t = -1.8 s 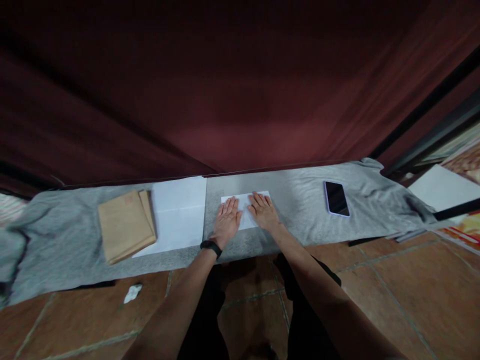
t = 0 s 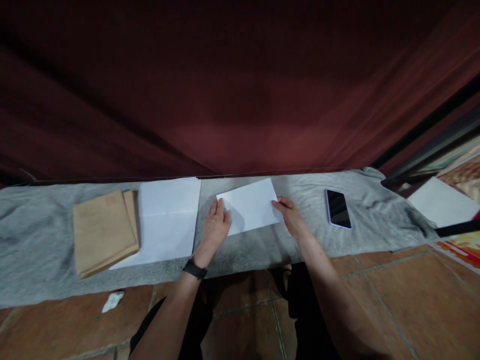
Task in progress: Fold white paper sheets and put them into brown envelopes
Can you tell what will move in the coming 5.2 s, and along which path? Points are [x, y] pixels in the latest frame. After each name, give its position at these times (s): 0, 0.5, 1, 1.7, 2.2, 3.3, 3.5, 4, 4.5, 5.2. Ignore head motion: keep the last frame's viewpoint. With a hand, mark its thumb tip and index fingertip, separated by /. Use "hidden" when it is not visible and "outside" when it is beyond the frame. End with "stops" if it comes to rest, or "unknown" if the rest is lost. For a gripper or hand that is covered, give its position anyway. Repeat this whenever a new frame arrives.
folded white paper sheet: [248, 207] [250, 204] [248, 227] [248, 225] [249, 223] [250, 227] [251, 229] [250, 221] [249, 218] [248, 214]
left hand: [227, 214]/[221, 201] [218, 204]/[216, 189] [246, 236]/[251, 222] [261, 227]/[266, 216] [244, 224]/[247, 211] [226, 256]/[246, 237] [232, 271]/[245, 239] [235, 250]/[241, 237] [233, 228]/[232, 236] [233, 218]/[231, 226]
right hand: [272, 202]/[273, 204] [264, 219]/[257, 217] [260, 257]/[248, 239] [266, 256]/[253, 238] [272, 249]/[256, 238] [278, 241]/[263, 238] [276, 243]/[263, 239] [271, 234]/[274, 242] [270, 221]/[269, 229] [268, 214]/[270, 218]

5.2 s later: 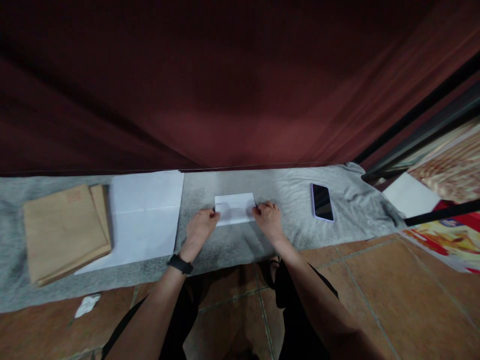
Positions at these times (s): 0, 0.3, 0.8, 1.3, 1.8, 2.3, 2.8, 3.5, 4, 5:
left hand: [218, 214]/[217, 222] [218, 209]/[216, 215] [217, 207]/[214, 212] [217, 206]/[214, 210] [227, 205]/[224, 201] [238, 214]/[233, 200] [232, 216]/[227, 202] [222, 215]/[218, 203] [221, 208]/[214, 197] [216, 209]/[209, 189]
right hand: [255, 209]/[257, 213] [254, 205]/[257, 209] [252, 202]/[258, 205] [236, 208]/[236, 197] [235, 212]/[237, 198] [241, 210]/[243, 197] [245, 210]/[247, 196] [240, 217]/[246, 201] [233, 225]/[242, 201] [251, 206]/[249, 205]

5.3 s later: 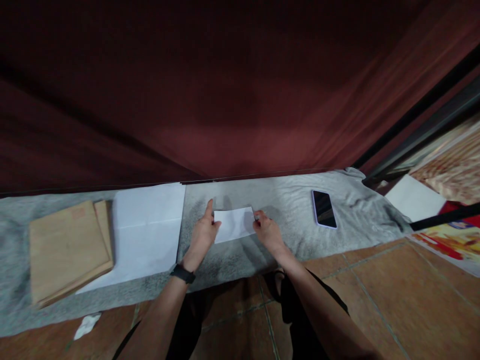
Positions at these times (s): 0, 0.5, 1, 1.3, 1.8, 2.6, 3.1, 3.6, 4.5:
left hand: [218, 223]/[210, 201] [218, 223]/[211, 204] [229, 221]/[226, 207] [246, 230]/[238, 214] [238, 240]/[235, 222] [234, 236]/[238, 217] [233, 232]/[235, 215] [230, 232]/[224, 216] [230, 237]/[235, 220]
right hand: [257, 223]/[254, 216] [229, 235]/[229, 220] [235, 233]/[233, 218] [238, 236]/[234, 218] [247, 227]/[246, 213] [235, 227]/[234, 213] [236, 227]/[235, 214] [244, 227]/[244, 212] [234, 232]/[233, 218]

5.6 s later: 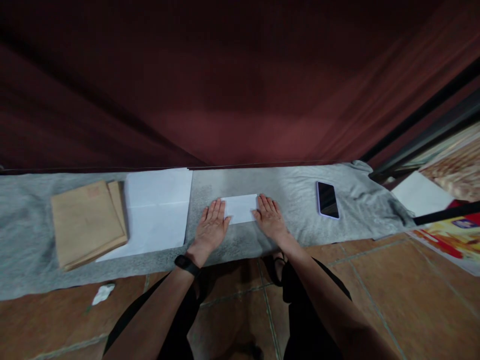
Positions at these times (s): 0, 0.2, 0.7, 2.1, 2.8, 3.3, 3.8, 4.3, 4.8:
left hand: [228, 218]/[223, 203] [228, 218]/[222, 203] [230, 224]/[235, 212] [225, 206]/[223, 199] [249, 220]/[241, 203] [240, 219]/[230, 203] [235, 219]/[228, 204] [230, 221]/[223, 206] [226, 220]/[224, 206]
right hand: [255, 212]/[258, 198] [259, 208]/[259, 201] [247, 221]/[248, 205] [239, 219]/[238, 205] [245, 219]/[242, 205] [253, 216]/[255, 202] [246, 219]/[248, 204] [249, 230]/[252, 214] [251, 229]/[254, 213]

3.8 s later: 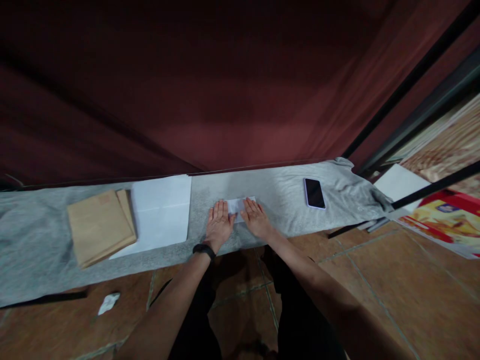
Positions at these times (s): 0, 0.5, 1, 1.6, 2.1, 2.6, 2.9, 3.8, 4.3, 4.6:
folded white paper sheet: [238, 210] [238, 211] [239, 210] [238, 209] [239, 209] [240, 210] [240, 210] [240, 213] [237, 194] [238, 205]
left hand: [232, 216]/[225, 204] [228, 218]/[221, 206] [224, 217]/[221, 205] [236, 222]/[231, 208] [237, 214]/[238, 202] [237, 214]/[235, 201] [232, 214]/[229, 201] [224, 209]/[228, 199] [223, 202]/[226, 201] [223, 215]/[230, 213]
right hand: [242, 215]/[243, 202] [245, 225]/[247, 210] [247, 224]/[249, 210] [244, 221]/[245, 208] [241, 212]/[240, 203] [245, 212]/[246, 201] [249, 210]/[250, 199] [253, 204]/[248, 203] [251, 195]/[246, 198] [252, 211]/[247, 212]

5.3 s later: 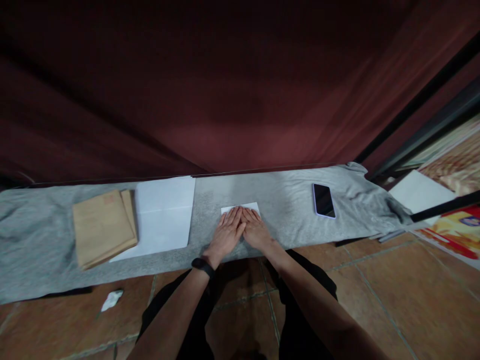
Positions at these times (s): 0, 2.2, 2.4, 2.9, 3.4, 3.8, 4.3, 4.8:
brown envelope: [102, 227] [154, 205] [188, 203] [195, 206] [210, 205] [217, 204] [234, 197] [240, 215]
left hand: [241, 225]/[242, 210] [176, 217]/[168, 212] [198, 212]/[190, 209] [212, 212]/[203, 214] [223, 214]/[213, 219] [232, 216]/[226, 215] [251, 238]/[248, 224] [238, 240]/[234, 201]
right hand: [242, 224]/[237, 212] [236, 227]/[235, 214] [234, 229]/[233, 216] [232, 229]/[233, 214] [235, 208]/[233, 209] [239, 206]/[238, 207] [255, 197]/[252, 197] [256, 212]/[255, 209]

